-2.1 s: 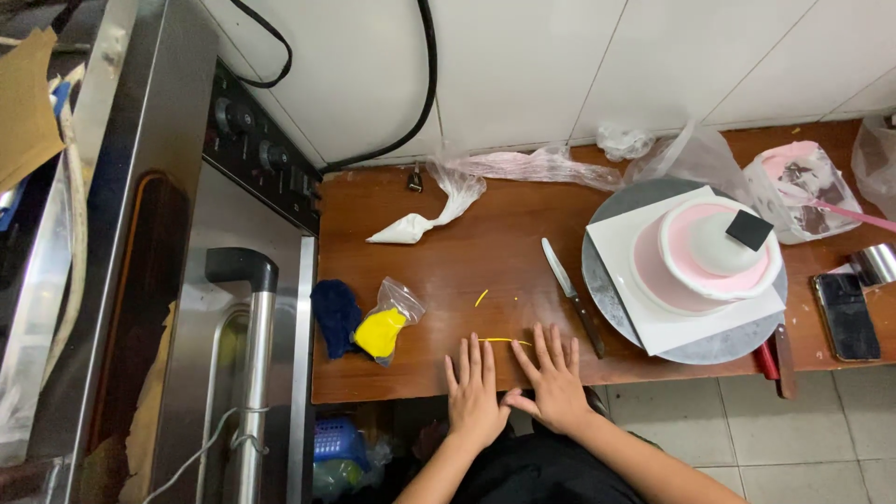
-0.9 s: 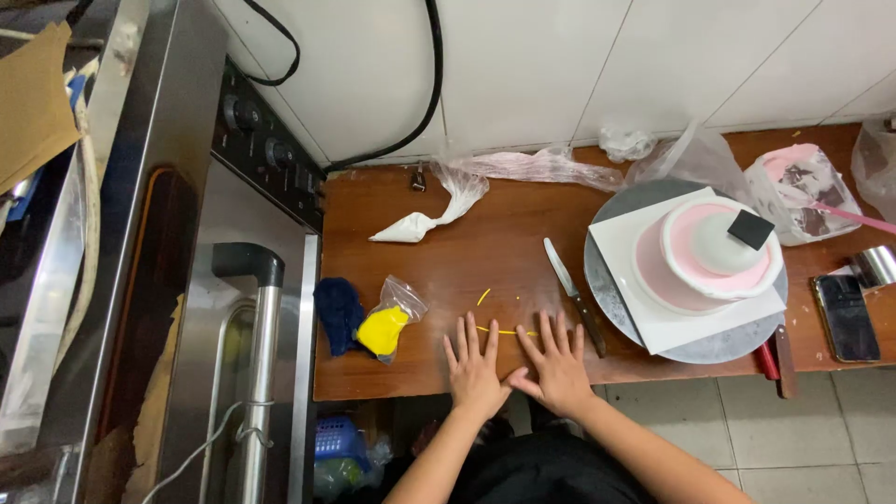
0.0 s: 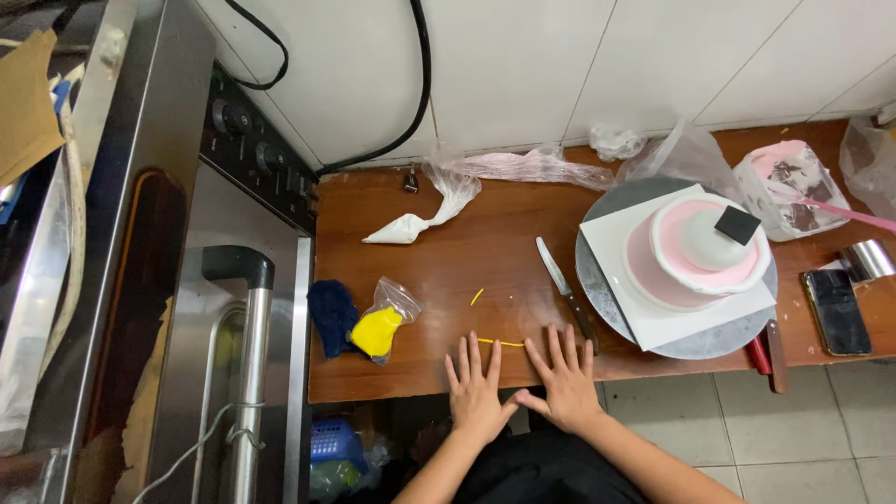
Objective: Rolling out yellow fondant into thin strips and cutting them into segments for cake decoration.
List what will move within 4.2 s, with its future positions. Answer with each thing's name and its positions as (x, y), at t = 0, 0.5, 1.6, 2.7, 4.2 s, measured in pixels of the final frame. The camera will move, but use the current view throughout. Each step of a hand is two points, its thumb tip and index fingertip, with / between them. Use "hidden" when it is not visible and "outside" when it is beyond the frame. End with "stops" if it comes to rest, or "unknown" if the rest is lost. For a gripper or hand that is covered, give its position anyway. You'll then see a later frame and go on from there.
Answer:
long thin yellow fondant strip: (504, 343) (504, 345) (505, 346) (503, 332) (499, 308)
left hand: (526, 394)/(495, 340) (522, 394)/(488, 343) (512, 389)/(475, 341) (522, 366)/(488, 319) (511, 348)/(476, 298)
right hand: (514, 398)/(530, 340) (516, 405)/(532, 347) (522, 400)/(533, 345) (509, 377)/(523, 324) (507, 343)/(525, 292)

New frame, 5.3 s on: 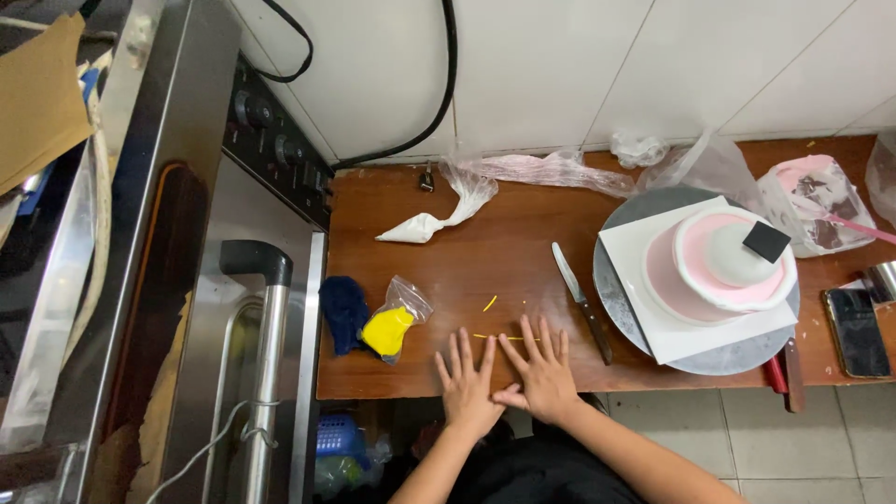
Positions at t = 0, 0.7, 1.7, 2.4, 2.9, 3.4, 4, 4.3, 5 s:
left hand: (516, 385)/(491, 335) (519, 376)/(493, 327) (517, 369)/(484, 321) (517, 392)/(480, 338) (523, 377)/(499, 323) (534, 374)/(511, 322) (515, 379)/(479, 328) (516, 376)/(479, 327) (542, 397)/(522, 341)
right hand: (491, 397)/(503, 335) (488, 388)/(502, 328) (497, 381)/(512, 326) (504, 393)/(520, 335) (508, 398)/(523, 340) (504, 386)/(522, 329) (514, 389)/(533, 332) (513, 387)/(532, 331) (528, 400)/(551, 344)

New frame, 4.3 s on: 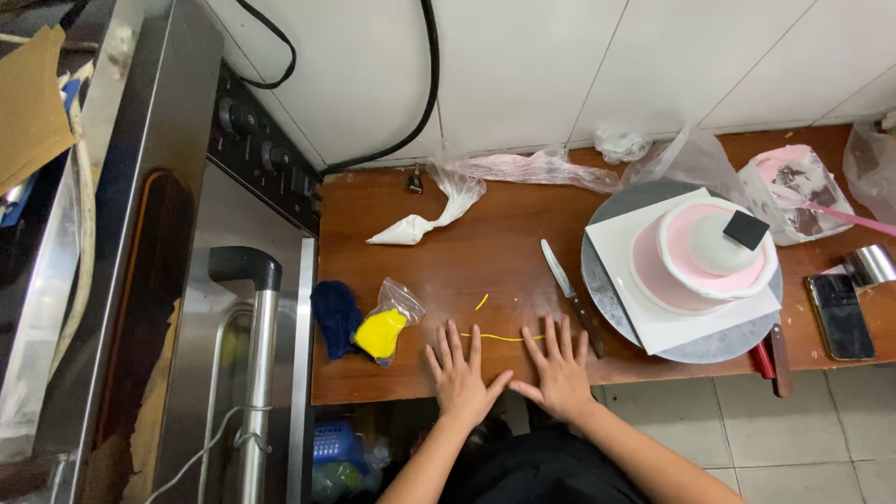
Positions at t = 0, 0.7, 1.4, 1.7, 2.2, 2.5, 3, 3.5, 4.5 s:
left hand: (511, 374)/(473, 326) (537, 394)/(515, 339) (538, 386)/(512, 336) (542, 409)/(528, 350) (541, 407)/(532, 347) (539, 402)/(522, 345) (513, 385)/(485, 338) (520, 391)/(492, 342) (521, 398)/(488, 346)
right hand: (508, 385)/(526, 329) (523, 397)/(544, 341) (527, 400)/(546, 345) (531, 407)/(551, 352) (533, 403)/(553, 349) (532, 396)/(552, 343) (502, 404)/(511, 345) (497, 414)/(505, 350) (508, 415)/(515, 353)

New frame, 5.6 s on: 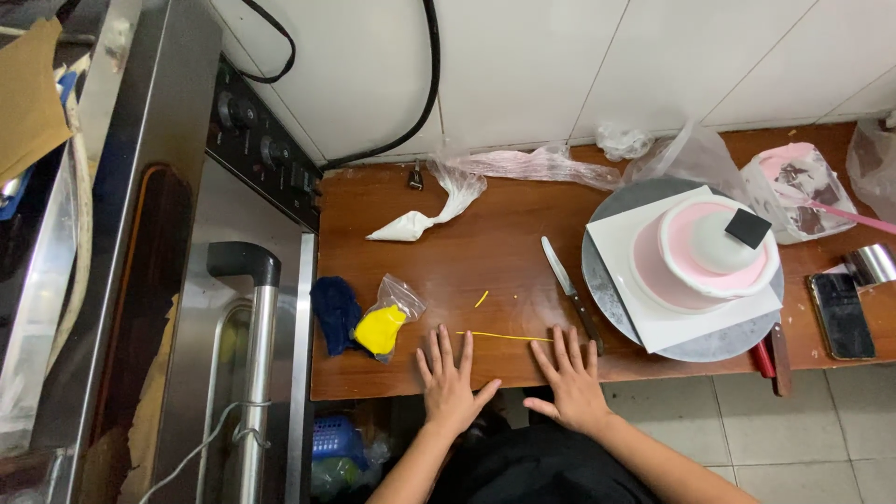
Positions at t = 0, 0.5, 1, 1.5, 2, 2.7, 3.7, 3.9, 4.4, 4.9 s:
long thin yellow fondant strip: (504, 336) (502, 329) (504, 337) (501, 336) (500, 338) (476, 335) (475, 334) (476, 326) (480, 328) (478, 334)
left hand: (500, 383)/(465, 331) (500, 375)/(468, 325) (503, 383)/(471, 331) (506, 377)/(475, 326) (505, 383)/(471, 332) (494, 380)/(458, 332) (488, 380)/(452, 334) (488, 365)/(452, 320) (489, 369)/(456, 323) (494, 385)/(460, 337)
right hand: (522, 402)/(536, 342) (516, 390)/(530, 332) (521, 394)/(534, 335) (510, 389)/(526, 329) (516, 397)/(530, 337) (533, 384)/(552, 329) (539, 374)/(558, 321) (535, 359)/(555, 308) (529, 362)/(546, 309) (525, 381)/(540, 326)

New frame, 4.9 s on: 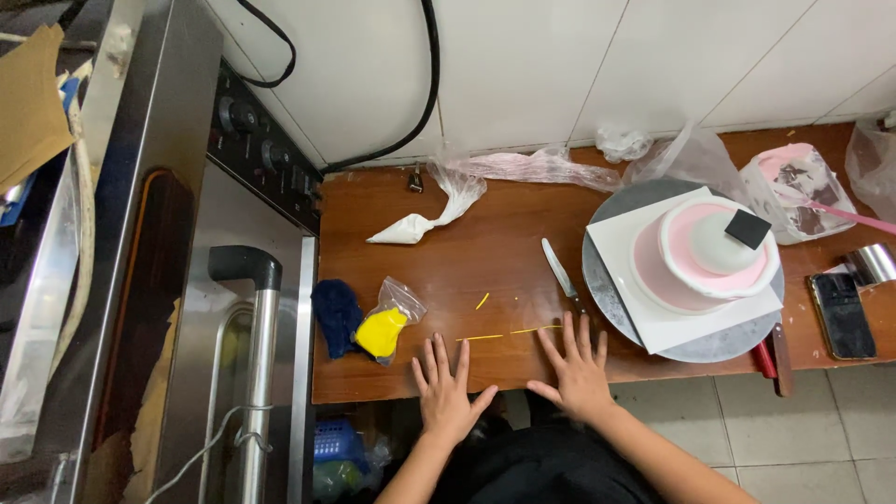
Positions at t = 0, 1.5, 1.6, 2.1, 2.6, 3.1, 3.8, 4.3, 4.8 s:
long thin yellow fondant strip: (480, 337) (482, 325) (482, 329) (481, 331) (480, 322) stops
left hand: (496, 388)/(462, 340) (512, 369)/(481, 321) (512, 378)/(479, 329) (514, 380)/(480, 331) (509, 361)/(476, 316) (505, 355)/(472, 313) (509, 332)/(506, 326) (522, 323)/(518, 318) (522, 318)/(518, 317)
right hand: (527, 384)/(542, 330) (507, 385)/(520, 327) (513, 393)/(528, 335) (508, 394)/(521, 335) (529, 346)/(541, 308) (538, 328)/(539, 311) (532, 319)/(532, 315) (545, 322)/(543, 315) (558, 326)/(552, 317)

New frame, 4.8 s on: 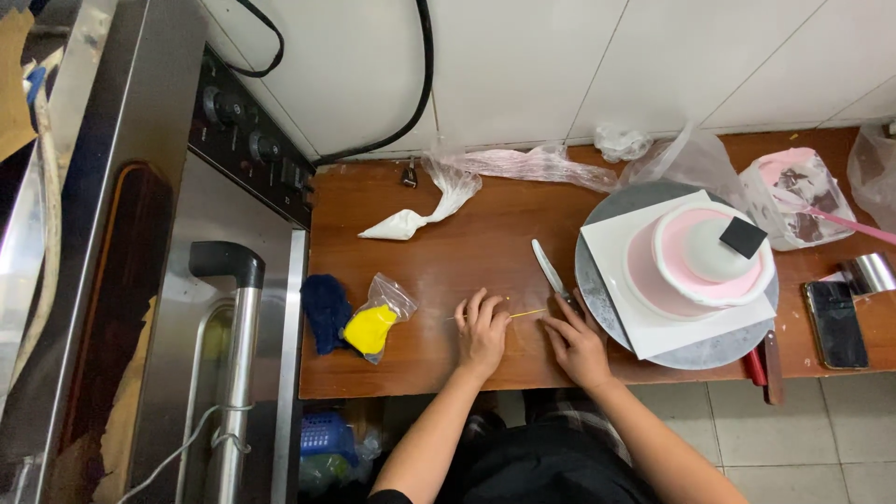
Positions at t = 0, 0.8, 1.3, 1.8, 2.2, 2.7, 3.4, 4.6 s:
long thin yellow fondant strip: (524, 314) (474, 322) stops
table knife with dark wooden handle: (561, 293) (561, 293) (561, 293) (561, 293) (561, 293) (561, 293) (562, 293) (559, 336)
left hand: (512, 318)/(508, 317) (464, 324)/(461, 324) (453, 327)/(450, 321) (451, 331)/(448, 325) (469, 325)/(466, 322) (462, 323)/(459, 321) (450, 324)/(445, 322) (447, 330)/(442, 314)
right hand: (547, 327)/(541, 318) (504, 327)/(506, 314) (491, 327)/(497, 312) (491, 326)/(497, 313) (493, 324)/(501, 310) (506, 331)/(513, 317) (561, 320)/(594, 309) (548, 380)/(558, 367)

